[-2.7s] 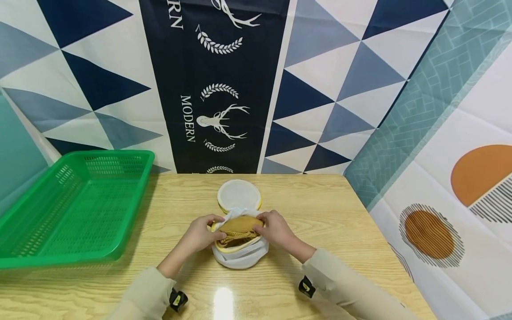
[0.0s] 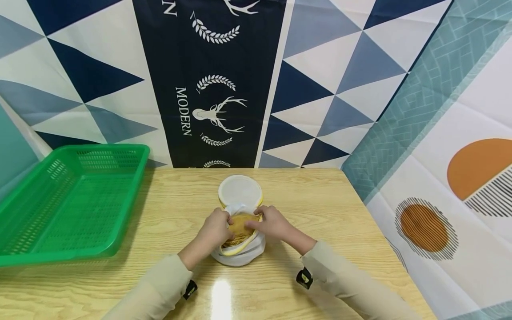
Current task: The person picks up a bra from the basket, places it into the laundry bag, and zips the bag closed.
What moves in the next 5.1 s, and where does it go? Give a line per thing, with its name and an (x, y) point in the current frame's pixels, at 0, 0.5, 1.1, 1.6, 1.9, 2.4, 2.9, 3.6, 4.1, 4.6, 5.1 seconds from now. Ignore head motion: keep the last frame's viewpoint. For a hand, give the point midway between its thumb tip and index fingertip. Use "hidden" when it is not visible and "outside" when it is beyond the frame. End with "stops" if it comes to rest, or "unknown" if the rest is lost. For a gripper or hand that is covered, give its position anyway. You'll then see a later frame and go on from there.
mustard yellow bra: (240, 228) (241, 227) (239, 229) (238, 228) (235, 226) (231, 220) stops
left hand: (241, 233) (240, 233) (238, 221) (238, 222) (238, 216) (230, 202) (221, 200) (219, 201) (222, 201) (225, 198) (226, 196)
right hand: (258, 219) (262, 214) (260, 225) (259, 219) (258, 214) (262, 206) (268, 202) (271, 202) (271, 204) stops

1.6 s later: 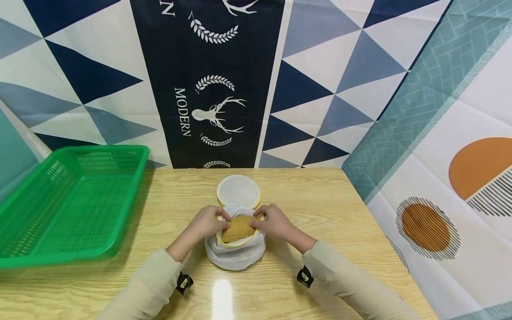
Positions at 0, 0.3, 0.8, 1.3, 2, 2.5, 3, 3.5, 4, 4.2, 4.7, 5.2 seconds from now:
mustard yellow bra: (238, 228) (234, 227) (230, 220) stops
left hand: (238, 223) (238, 217) (230, 203) (221, 201) (219, 201) (222, 202) (225, 199) (226, 197) (226, 195) (225, 195) (222, 197) (219, 199)
right hand: (259, 220) (258, 215) (262, 206) (268, 202) (271, 202) (271, 204) (269, 205) (270, 206) (269, 199) stops

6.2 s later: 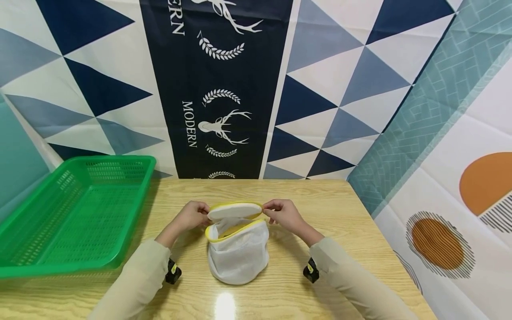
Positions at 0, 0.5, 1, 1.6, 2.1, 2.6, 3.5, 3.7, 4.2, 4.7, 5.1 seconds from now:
right hand: (271, 210) (270, 212) (269, 214) (271, 217) (272, 219) (273, 216) (271, 224) (271, 225) (274, 227) (272, 223) (272, 217)

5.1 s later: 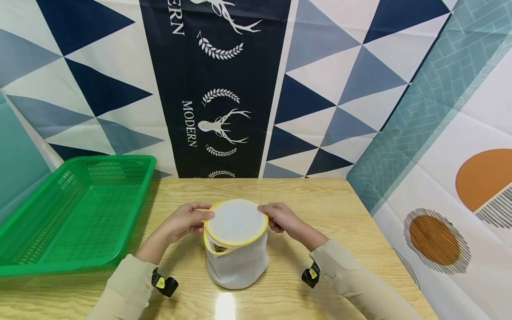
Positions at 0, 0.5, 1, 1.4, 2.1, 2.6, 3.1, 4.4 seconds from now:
white mesh laundry bag with yellow trim: (236, 243) (236, 236) (238, 232) (241, 229) (238, 230) (239, 232) stops
left hand: (221, 210) (221, 206) (222, 202) (222, 201) (221, 198) (223, 203) (222, 204) (237, 192)
right hand: (272, 214) (271, 208) (271, 202) (271, 197) (273, 196) (273, 197) (266, 192) (255, 198)

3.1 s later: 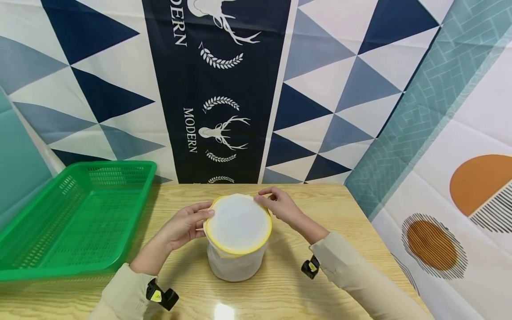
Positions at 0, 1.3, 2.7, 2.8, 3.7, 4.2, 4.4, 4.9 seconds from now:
left hand: (222, 208) (236, 196) stops
right hand: (265, 196) (254, 202) (251, 204) (250, 204) (245, 205) stops

